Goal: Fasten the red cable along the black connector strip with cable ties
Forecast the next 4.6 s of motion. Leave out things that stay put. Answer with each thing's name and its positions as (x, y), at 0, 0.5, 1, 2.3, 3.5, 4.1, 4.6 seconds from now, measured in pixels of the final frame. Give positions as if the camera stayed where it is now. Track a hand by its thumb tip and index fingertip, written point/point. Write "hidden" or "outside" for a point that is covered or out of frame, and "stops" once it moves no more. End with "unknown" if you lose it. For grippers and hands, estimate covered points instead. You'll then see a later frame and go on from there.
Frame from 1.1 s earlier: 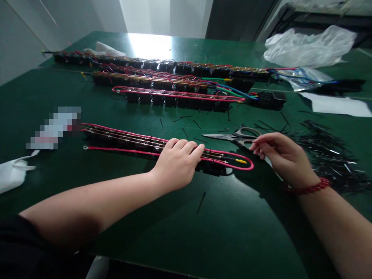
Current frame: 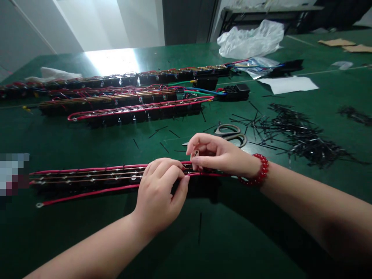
black cable tie: (192, 164) (191, 160) (192, 163) (198, 161) (194, 155) stops
left hand: (185, 173)/(184, 181) (186, 175)/(185, 181) (176, 178)/(183, 160) (182, 178)/(189, 168) (185, 179)/(190, 173) (180, 183)/(195, 178) (183, 183)/(195, 179)
right hand: (191, 161)/(190, 153) (189, 157)/(192, 151) (189, 154)/(193, 149) (194, 146)/(198, 143) (193, 143)/(197, 141) stops

